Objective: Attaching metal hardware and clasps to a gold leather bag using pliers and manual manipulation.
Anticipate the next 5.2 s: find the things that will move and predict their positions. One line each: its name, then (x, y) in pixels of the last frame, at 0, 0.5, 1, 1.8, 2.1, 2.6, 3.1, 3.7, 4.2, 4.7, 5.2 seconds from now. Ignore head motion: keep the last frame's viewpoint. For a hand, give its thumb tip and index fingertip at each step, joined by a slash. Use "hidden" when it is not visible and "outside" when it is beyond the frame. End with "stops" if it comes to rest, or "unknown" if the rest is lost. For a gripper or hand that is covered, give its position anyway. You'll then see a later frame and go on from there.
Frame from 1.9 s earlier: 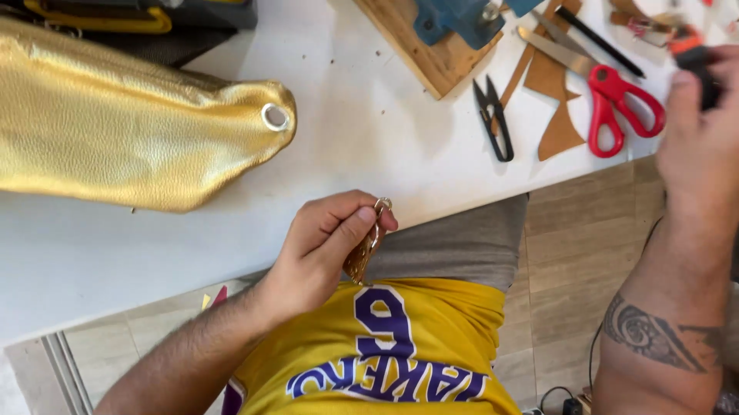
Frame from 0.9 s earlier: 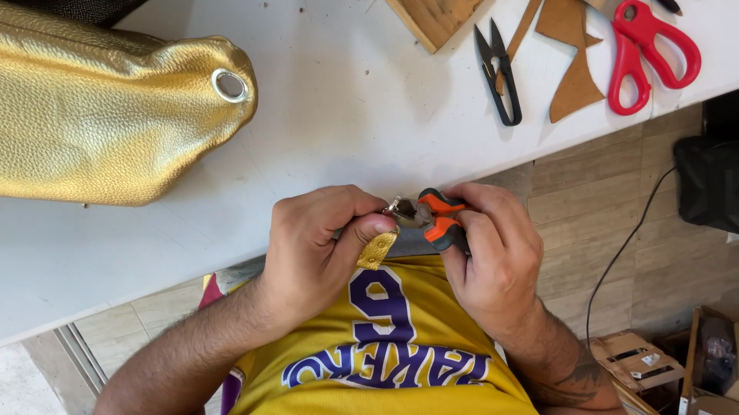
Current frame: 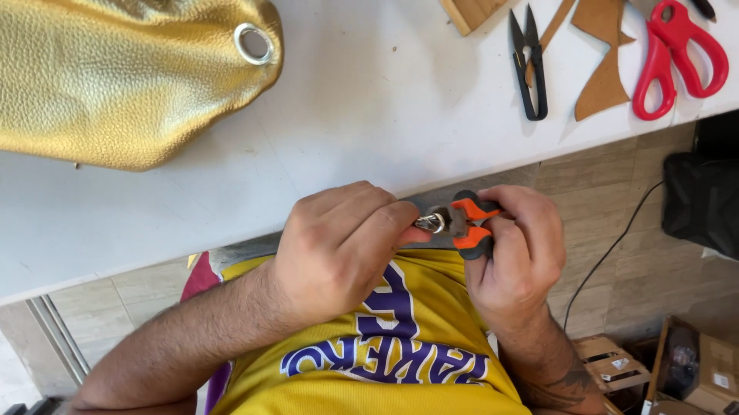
orange and black pliers: (465, 224) (477, 226) (476, 239) (461, 241) (464, 242) (453, 248) (452, 242) (457, 243) (455, 240) (444, 239) (448, 238)
metal clasp with gold leather tab: (425, 222) (395, 242) (380, 264) (407, 234) (427, 244) (418, 255) (413, 255) (400, 274) (396, 271) (402, 257) (409, 247)
left hand: (428, 233)/(415, 219) (399, 221)/(403, 225) (399, 214)/(396, 257) (421, 248)/(423, 228) (425, 235)/(440, 219) (421, 235)/(428, 223) (418, 238)/(422, 217) (413, 227)/(409, 237) (411, 213)/(404, 220) (409, 207)/(402, 213) (415, 209)/(423, 208)
right hand: (472, 217)/(487, 224) (459, 220)/(464, 227) (461, 227)/(474, 239) (457, 234)/(462, 215) (460, 234)/(460, 221) (457, 245)/(446, 231) (451, 239)/(445, 225) (462, 219)/(471, 212) (455, 236)/(455, 212) (441, 245)/(441, 206) (445, 245)/(443, 212)

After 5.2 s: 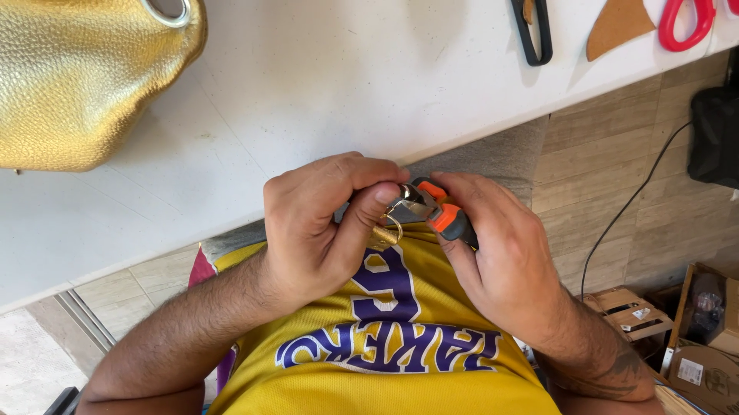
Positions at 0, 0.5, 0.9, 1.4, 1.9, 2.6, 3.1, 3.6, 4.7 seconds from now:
orange and black pliers: (440, 211) (450, 206) (452, 204) (451, 200) (453, 211) (435, 232) (436, 229) (427, 242) (543, 293)
metal clasp with gold leather tab: (388, 228) (393, 225) (396, 204) (400, 188) (402, 208) (392, 246) (397, 248) (404, 262) (385, 234)
left hand: (390, 184)/(403, 181) (403, 209)/(419, 162) (410, 200)/(408, 161) (397, 182)/(405, 154) (397, 197)/(373, 211) (381, 215)/(356, 244) (385, 210)/(357, 248) (381, 254)/(376, 258) (402, 299)/(377, 273)
right hand: (437, 219)/(433, 181) (441, 211)/(441, 176) (467, 216)/(456, 172) (475, 213)/(463, 169) (440, 213)/(461, 180) (426, 219)/(439, 199) (429, 212)/(437, 197) (422, 253)/(408, 213) (415, 290)/(462, 261)

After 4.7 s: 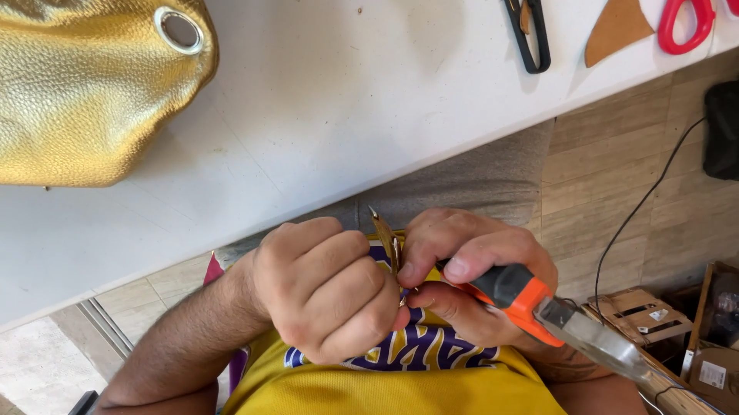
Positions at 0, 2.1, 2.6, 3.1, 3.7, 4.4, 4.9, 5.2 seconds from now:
orange and black pliers: (537, 307) hidden hidden outside stops
metal clasp with gold leather tab: (388, 248) (315, 238) (306, 258) (339, 238) (301, 184) (275, 59) (238, 53) (241, 70)
gold leather bag: (95, 85) (95, 85) (95, 85) (95, 85) (95, 85) outside outside (1, 121)
left hand: (405, 311)/(382, 285) (275, 223)/(302, 236) (269, 205)/(314, 235) (304, 188)/(333, 219) (243, 207)/(263, 183) (234, 90)/outside (216, 81)/outside (222, 91)/outside

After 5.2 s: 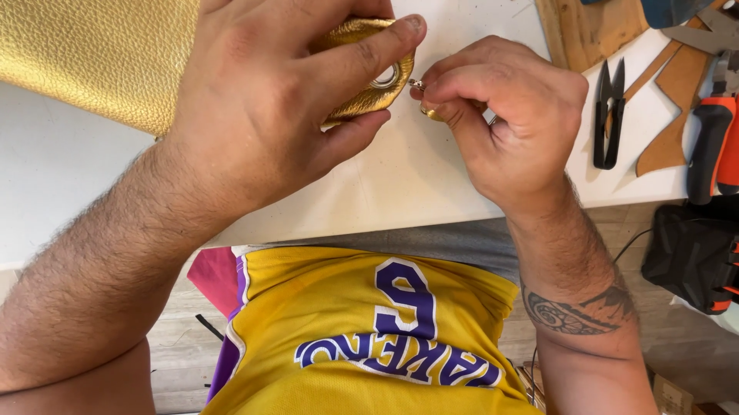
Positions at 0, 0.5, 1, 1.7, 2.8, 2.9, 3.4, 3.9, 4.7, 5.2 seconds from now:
metal clasp with gold leather tab: (430, 101) hidden hidden (442, 129) (427, 156) (418, 159) (441, 150) (466, 149) (437, 186) (424, 188)
gold leather bag: (127, 55) (130, 76) (125, 99) (127, 103) (152, 110) (164, 111) (151, 113) (124, 110) (133, 119) (162, 117)
left hand: (389, 108)/(413, 28) (401, 119)/(424, 37) (391, 143)/(412, 57) (407, 73)/(367, 93) (417, 111)/(387, 124) (413, 114)/(387, 128) (408, 114)/(388, 128) (417, 178)/(437, 85) (425, 153)/(460, 115) (421, 131)/(389, 142)
right hand: (422, 77)/(427, 94) (421, 82)/(411, 105) (410, 97)/(405, 118) (408, 113)/(433, 105) (410, 139)/(442, 182) (406, 144)/(433, 182) (422, 118)/(424, 126) (423, 136)/(437, 119) (417, 174)/(435, 159) (419, 158)/(428, 144)

